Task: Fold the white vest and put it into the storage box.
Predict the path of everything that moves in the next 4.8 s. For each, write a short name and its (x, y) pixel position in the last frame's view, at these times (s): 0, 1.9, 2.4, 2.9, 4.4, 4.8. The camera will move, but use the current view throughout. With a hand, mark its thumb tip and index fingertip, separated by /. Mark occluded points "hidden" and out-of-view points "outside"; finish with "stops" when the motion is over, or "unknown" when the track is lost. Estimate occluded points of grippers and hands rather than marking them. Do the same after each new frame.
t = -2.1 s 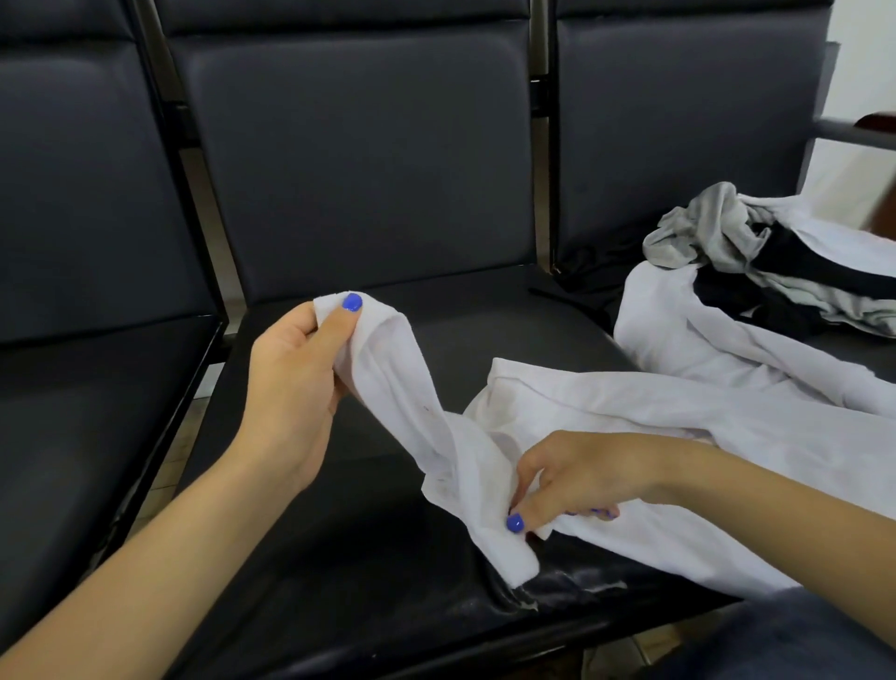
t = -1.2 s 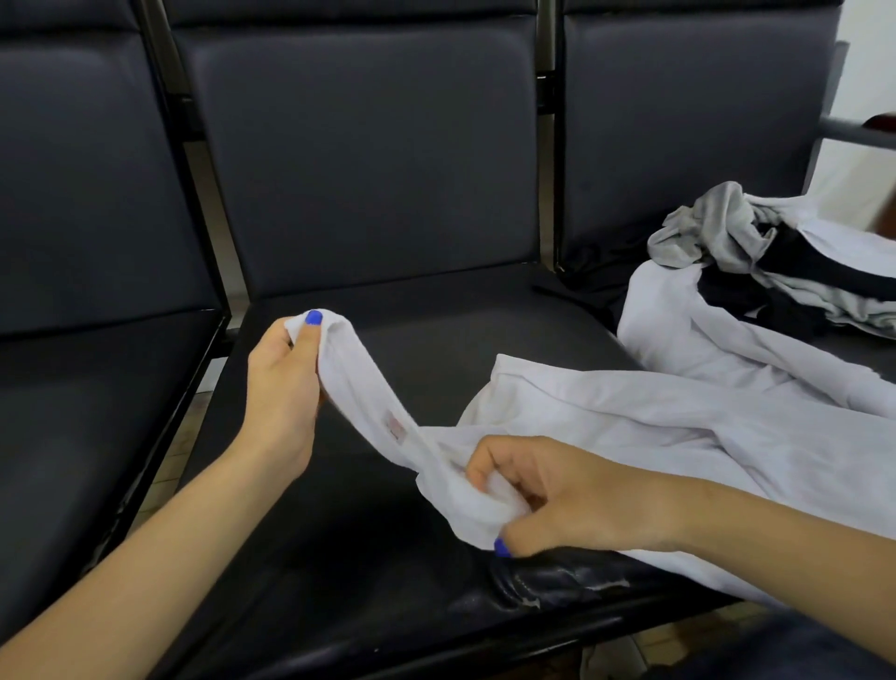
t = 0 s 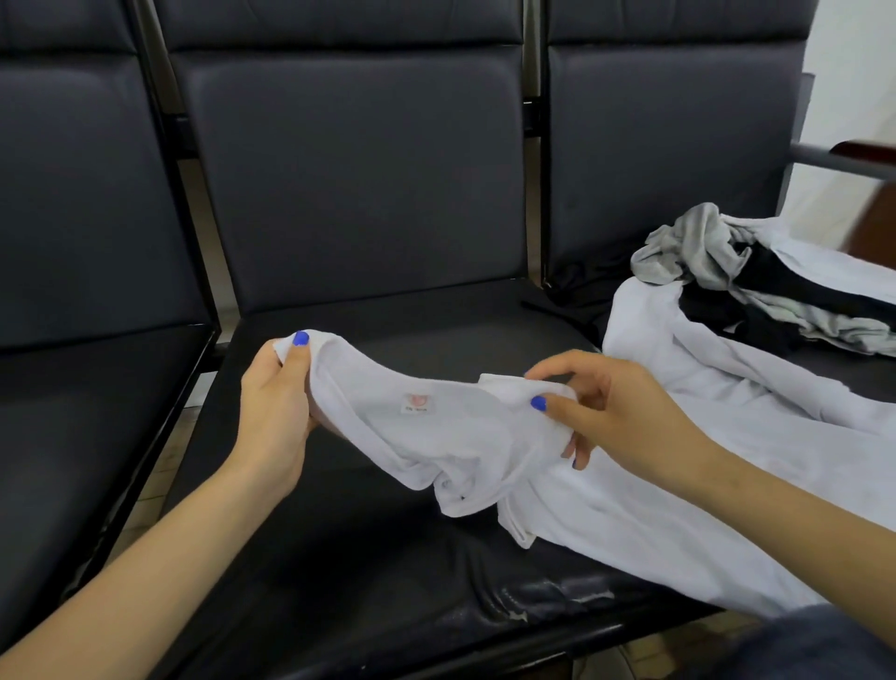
white sleeveless vest: (623, 505) outside hidden outside (428, 417) (435, 485)
right hand: (535, 397)/(524, 383) (765, 621)/outside unknown

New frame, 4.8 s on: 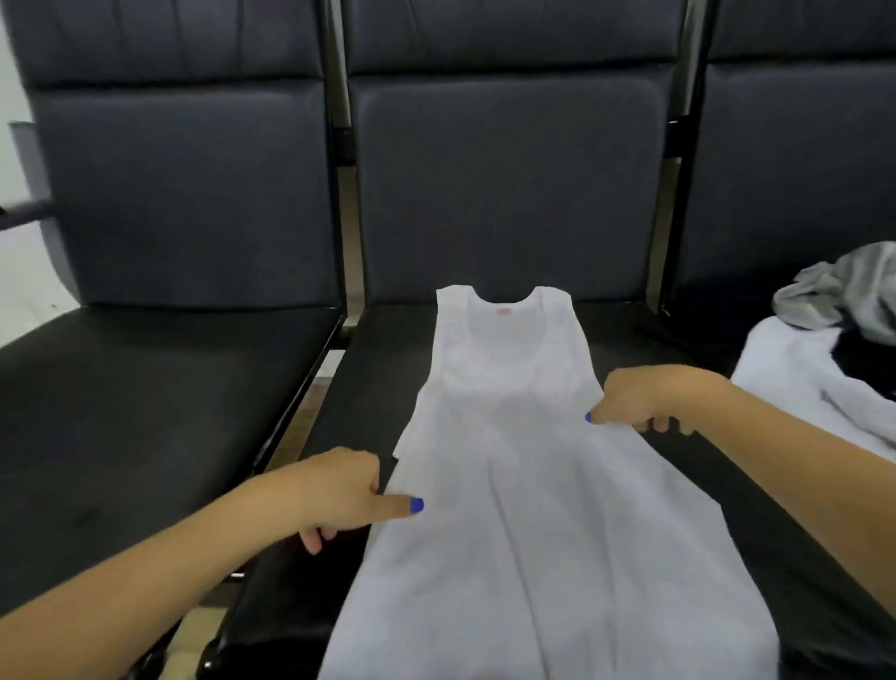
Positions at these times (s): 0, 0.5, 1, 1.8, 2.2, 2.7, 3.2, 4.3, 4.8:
white sleeveless vest: (532, 498) (533, 511) (534, 487) (544, 516) (541, 522) (540, 523) (516, 503) (510, 432) (512, 430)
left hand: (419, 508)/(363, 513) (417, 457)/(445, 475) (388, 436)/(388, 403) (452, 557)/(431, 479) (435, 559)/(426, 468) (428, 551)/(405, 460) (451, 453)/(434, 420) (451, 300)/(444, 306) (465, 307)/(461, 303)
right hand: (583, 412)/(608, 410) (666, 469)/(671, 496) (675, 428)/(661, 399) (726, 527)/(777, 563) (759, 450)/(763, 478) (759, 486)/(778, 486) (595, 462)/(597, 415) (560, 306)/(557, 297) (555, 291)/(561, 285)

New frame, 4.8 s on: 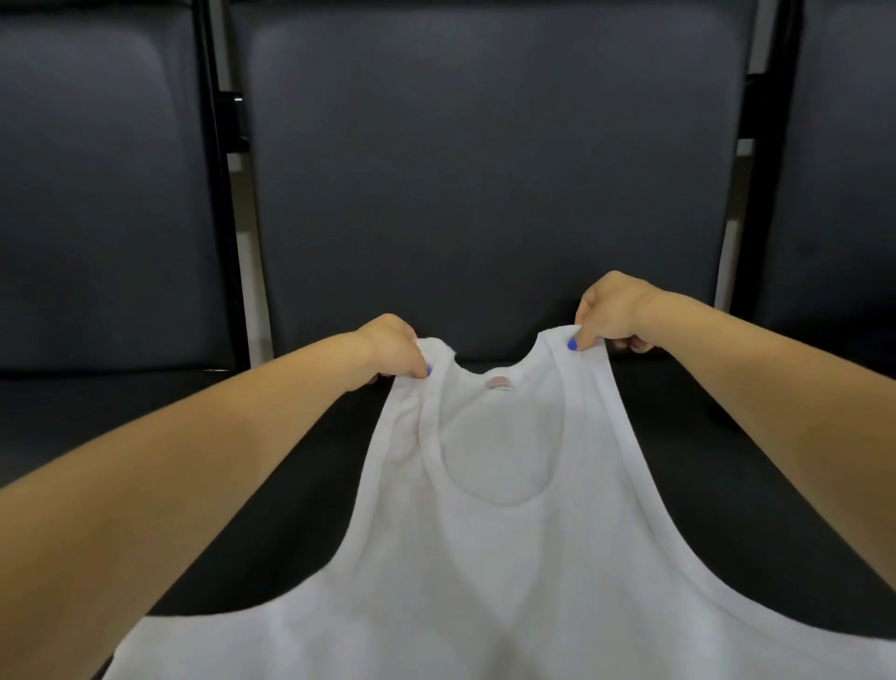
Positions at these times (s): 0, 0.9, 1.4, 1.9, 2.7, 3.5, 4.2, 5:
white sleeveless vest: (504, 589) outside hidden hidden outside outside outside outside
left hand: (426, 366)/(420, 360) (328, 102)/(292, 94) unknown
right hand: (568, 340)/(577, 330) outside unknown

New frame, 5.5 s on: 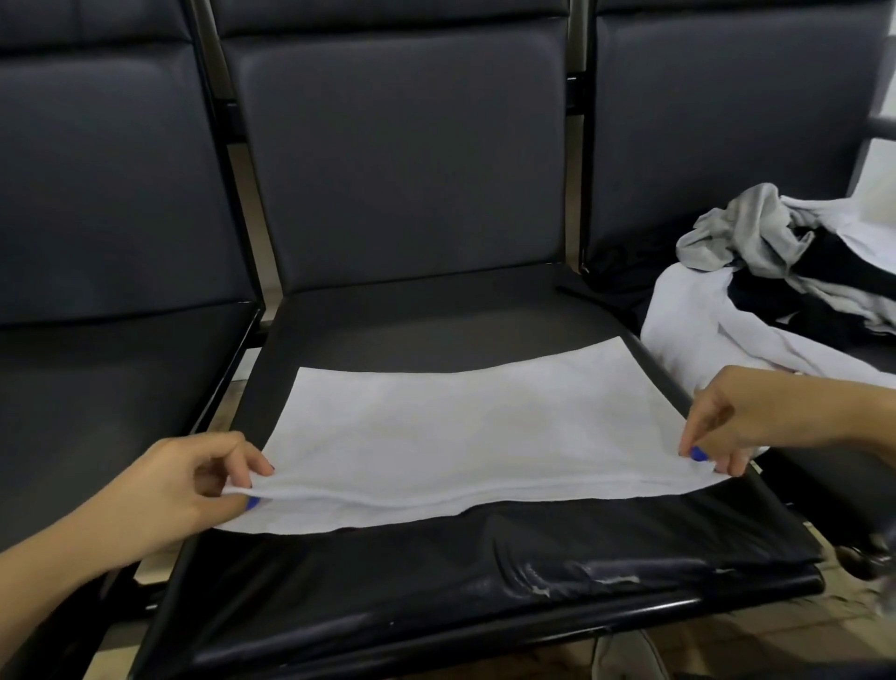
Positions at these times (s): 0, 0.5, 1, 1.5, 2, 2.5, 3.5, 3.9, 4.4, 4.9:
white sleeveless vest: (473, 439) (478, 460) (484, 455) (507, 450) (513, 450) (421, 485) (417, 457) (435, 462) (738, 306) outside
left hand: (243, 503)/(241, 503) (249, 548)/(223, 522) (386, 487)/(407, 489) (521, 518)/(532, 520) (391, 391)/(410, 403) (339, 405)/(370, 425) (369, 449)/(332, 466) (395, 382)/(411, 411) (746, 149)/(777, 187) outside
right hand: (697, 452)/(686, 462) (702, 458)/(712, 463) (646, 463)/(695, 447) (666, 432)/(668, 439) (679, 340)/(641, 327) (329, 447)/(329, 439) (341, 580)/(323, 495) (457, 408)/(476, 436) outside/(653, 380) unknown

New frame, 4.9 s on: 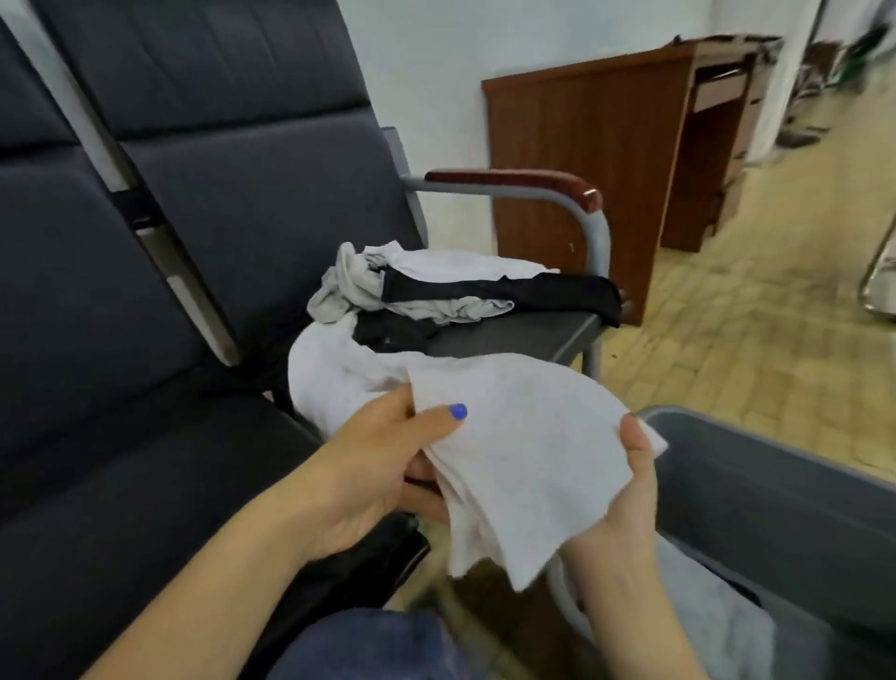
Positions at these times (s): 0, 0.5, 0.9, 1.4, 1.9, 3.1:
white sleeveless vest: (532, 449) (824, 608) (680, 616) (675, 612) (668, 615) (679, 645)
left hand: (464, 404)/(482, 397) (570, 573)/(572, 564) (548, 567)/(548, 555) (537, 565)/(540, 546) (524, 568)/(528, 549) (528, 517)/(538, 510)

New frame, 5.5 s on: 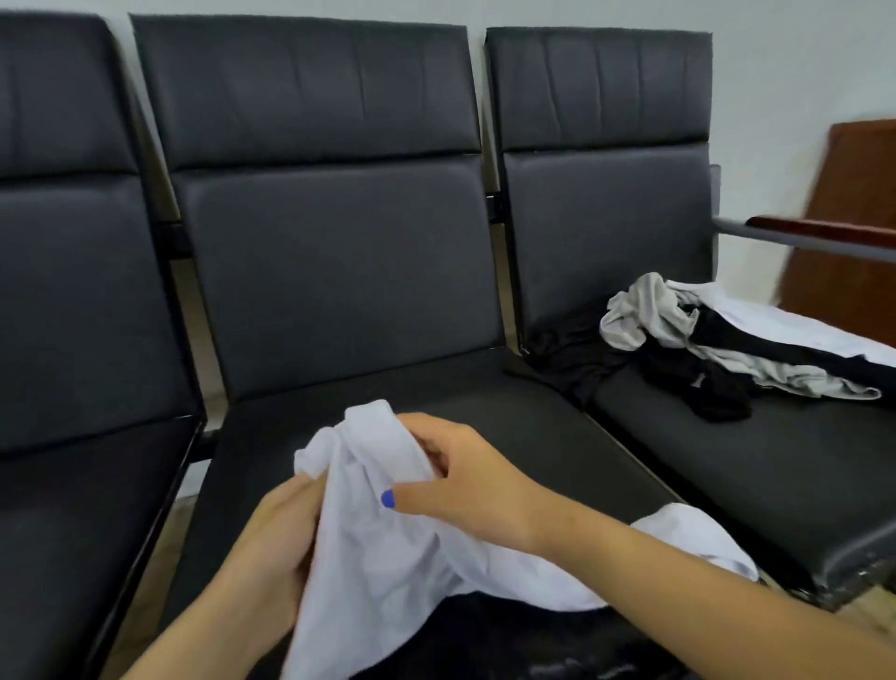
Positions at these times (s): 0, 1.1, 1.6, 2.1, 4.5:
white vest: (413, 554) (394, 457) (418, 587) (425, 637) hidden
left hand: (341, 466)/(367, 476) (160, 421)/(177, 409) unknown
right hand: (386, 486)/(364, 422) (558, 393)/(526, 394) (574, 510)/(530, 538) (553, 518)/(550, 536) unknown

